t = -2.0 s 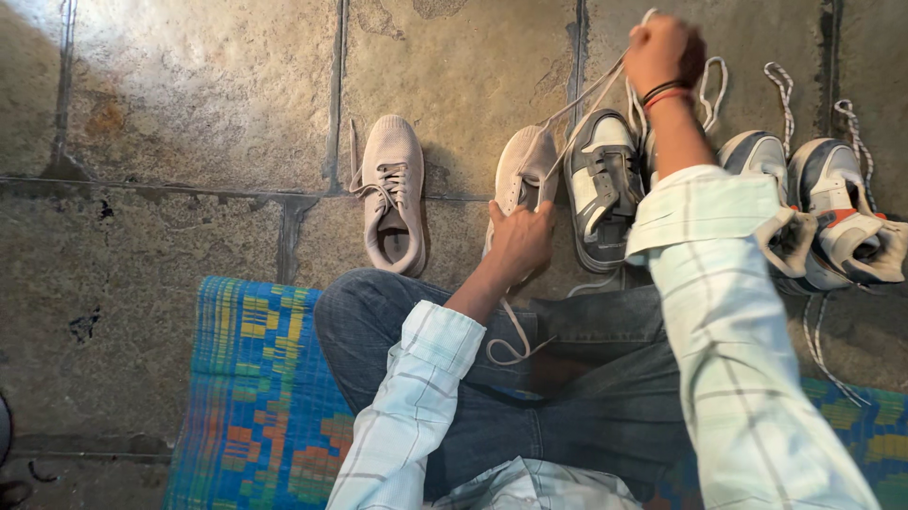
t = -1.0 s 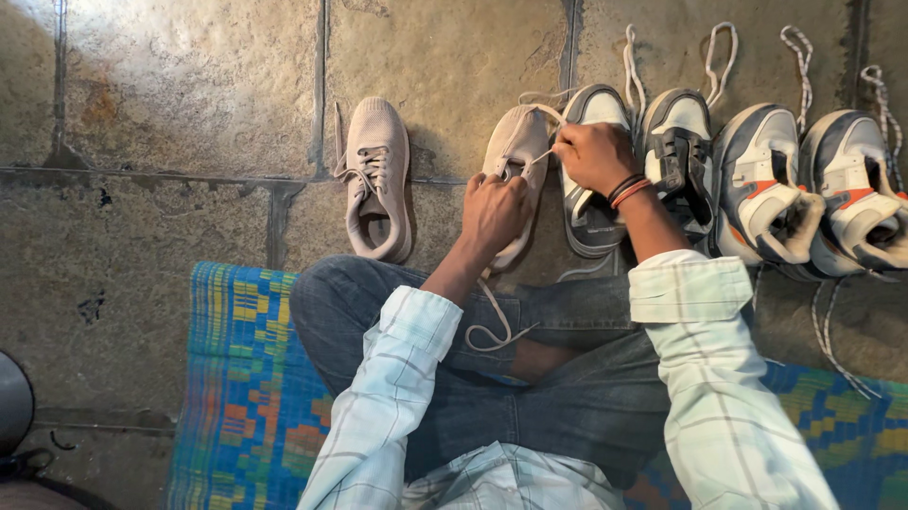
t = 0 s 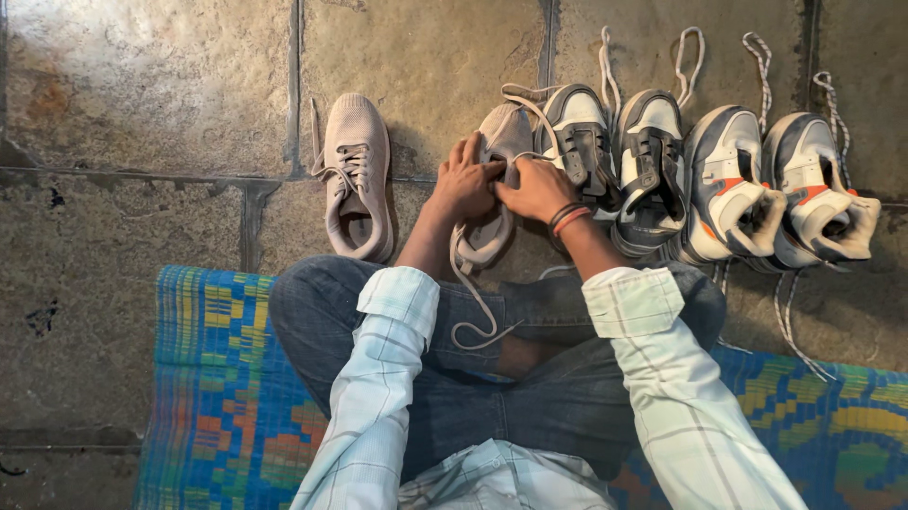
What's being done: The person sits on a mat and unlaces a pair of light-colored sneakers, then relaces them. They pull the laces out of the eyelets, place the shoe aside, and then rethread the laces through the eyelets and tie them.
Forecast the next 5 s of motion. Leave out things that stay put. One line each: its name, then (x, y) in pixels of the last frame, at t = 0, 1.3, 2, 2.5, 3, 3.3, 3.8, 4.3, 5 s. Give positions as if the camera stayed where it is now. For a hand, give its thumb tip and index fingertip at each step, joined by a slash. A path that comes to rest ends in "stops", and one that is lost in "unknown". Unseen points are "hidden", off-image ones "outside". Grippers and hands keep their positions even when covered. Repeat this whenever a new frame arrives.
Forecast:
beige knit sneaker: (497, 181) (478, 182) (481, 191) stops
beige shoelace: (536, 127) (513, 142) (520, 136) stops
left hand: (491, 193)/(505, 162) (482, 182)/(488, 175) (481, 185)/(485, 177) stops
right hand: (499, 189)/(519, 174) (491, 198)/(489, 187) (502, 179)/(504, 175) stops

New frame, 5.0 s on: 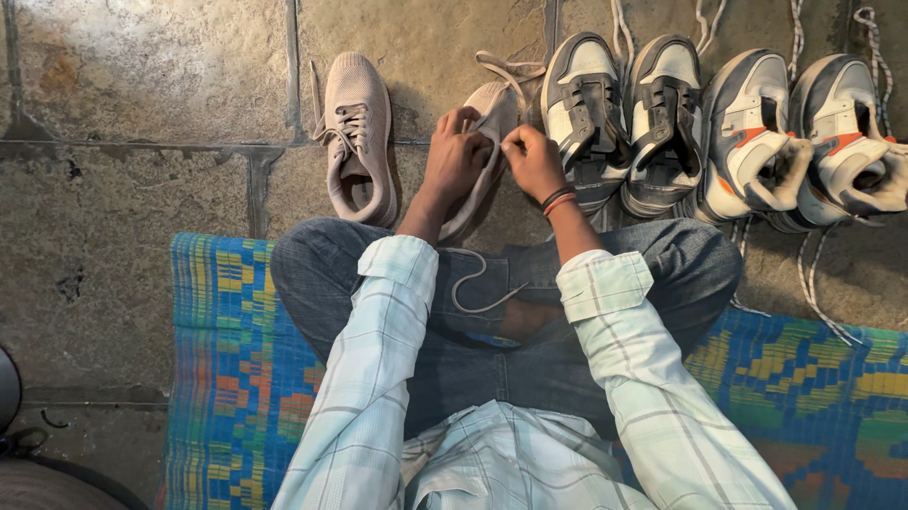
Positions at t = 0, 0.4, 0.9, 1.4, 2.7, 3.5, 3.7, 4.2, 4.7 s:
beige shoelace: (518, 93) (520, 92) (515, 91) (518, 93) (511, 85) (504, 91) (500, 88) (505, 82) (514, 92)
right hand: (505, 144)/(509, 144) (505, 144)/(508, 140) (505, 147)/(509, 143) (505, 144)/(517, 138) (518, 164)/(524, 154) (504, 137)/(511, 137) (503, 145)/(511, 141) (503, 127)/(506, 125) (511, 154)/(520, 152)

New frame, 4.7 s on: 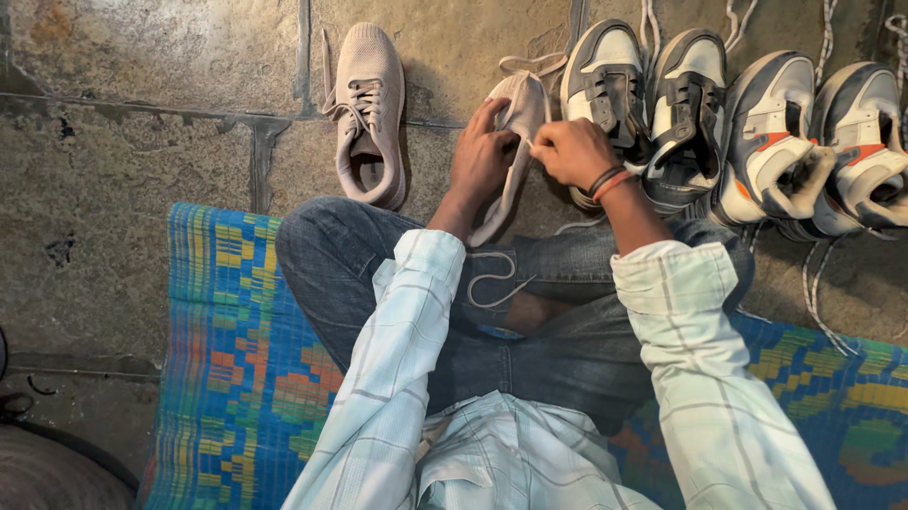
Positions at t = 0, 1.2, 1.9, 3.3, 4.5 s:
beige knit sneaker: (511, 153) (498, 153) (491, 132) (505, 125) (506, 125)
beige shoelace: (539, 82) (547, 100) (525, 133) (545, 137) (556, 152)
left hand: (514, 151)/(517, 143) (532, 169)/(522, 148) (511, 133)/(507, 126) (532, 135)/(535, 141) (535, 138)/(536, 144)
right hand: (531, 147)/(540, 145) (531, 164)/(523, 144) (514, 159)/(513, 139) (541, 144)/(553, 139) (556, 140)/(553, 149)

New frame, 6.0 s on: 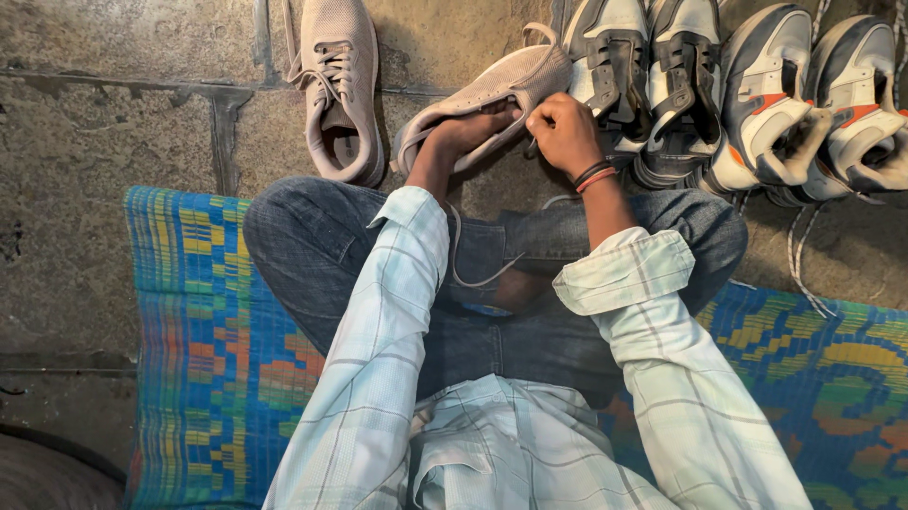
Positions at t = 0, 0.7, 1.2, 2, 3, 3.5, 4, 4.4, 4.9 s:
beige knit sneaker: (485, 106) (483, 111) (483, 112) (477, 107) (470, 114) (478, 116) (486, 121) (480, 129) (469, 114)
beige shoelace: (533, 142) (530, 127) (533, 124) (530, 100) (581, 80) (523, 62) (456, 41) (456, 41) (444, 52)
left hand: (519, 112)/(522, 110) (510, 111)/(517, 112) (509, 117)/(515, 121) (512, 112)/(515, 124) (493, 105)/(498, 114) (495, 113)/(483, 89) (475, 109)/(470, 92) (462, 89)/(466, 84) (455, 81)/(451, 85)
right hand: (528, 120)/(534, 122) (524, 128)/(529, 127) (525, 120)/(533, 121) (523, 129)/(531, 128) (642, 54)/(636, 62) unknown

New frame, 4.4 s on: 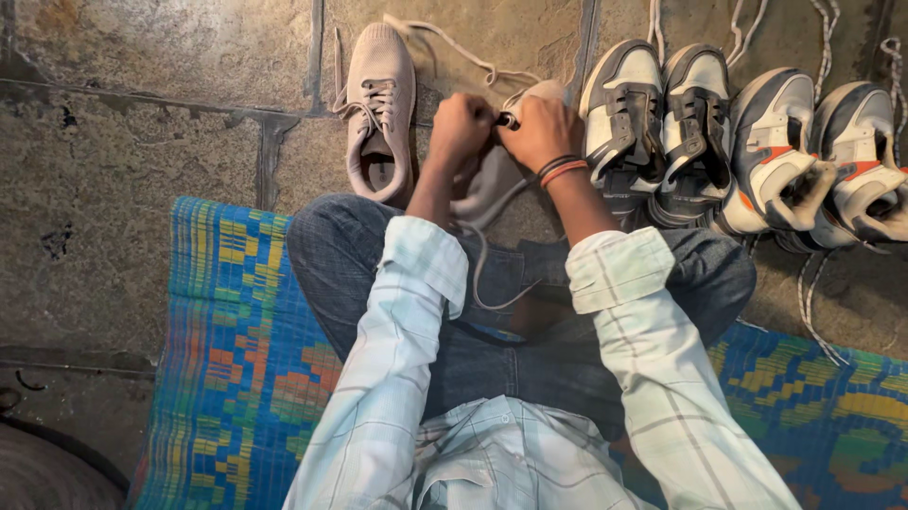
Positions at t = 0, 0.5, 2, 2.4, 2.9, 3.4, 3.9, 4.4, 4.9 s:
beige knit sneaker: (505, 153) (495, 139) (500, 127) (495, 127) (499, 129) (506, 134) (515, 142) stops
beige shoelace: (490, 74) (478, 83) (568, 170) (498, 97) (494, 100) (530, 139) (488, 122) (493, 136) (490, 128)
left hand: (491, 116)/(494, 112) (486, 109)/(481, 113) (491, 109)/(483, 93) (494, 110)/(480, 97) (488, 102)/(479, 108) (495, 113)/(484, 117) (482, 124)/(479, 112) (495, 122)/(491, 119) (487, 120)/(484, 121)
right hand: (503, 128)/(525, 125) (505, 115)/(510, 117) (813, 278)/(832, 264) (506, 109)/(518, 97) (505, 108)/(511, 110) (529, 145)/(546, 149) (519, 130)/(517, 115) (511, 135)/(506, 120) (504, 132)/(504, 125)

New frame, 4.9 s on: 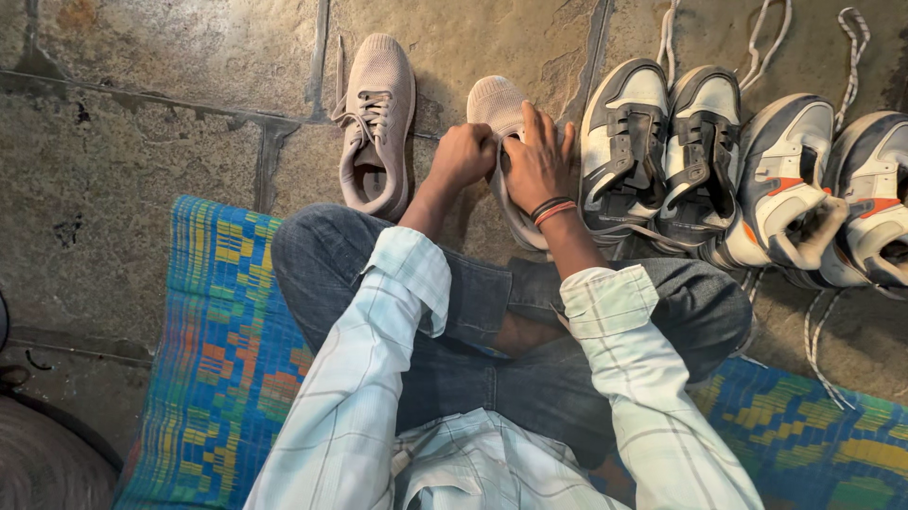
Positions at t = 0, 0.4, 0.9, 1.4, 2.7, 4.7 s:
beige knit sneaker: (514, 163) (516, 162) (514, 165) (513, 168) (517, 168) (525, 191)
beige shoelace: (497, 144) (489, 154) (496, 141) (506, 143) (500, 162) (684, 196)
left hand: (492, 138)/(490, 139) (494, 137)/(486, 139) (490, 143)/(489, 141) (499, 149)/(488, 146) (507, 187)/(500, 152) outside
right hand: (508, 152)/(508, 144) (507, 150)/(508, 137) (512, 149)/(513, 143) (516, 144)/(518, 143) (520, 155)/(524, 151) (881, 250)/(858, 273)

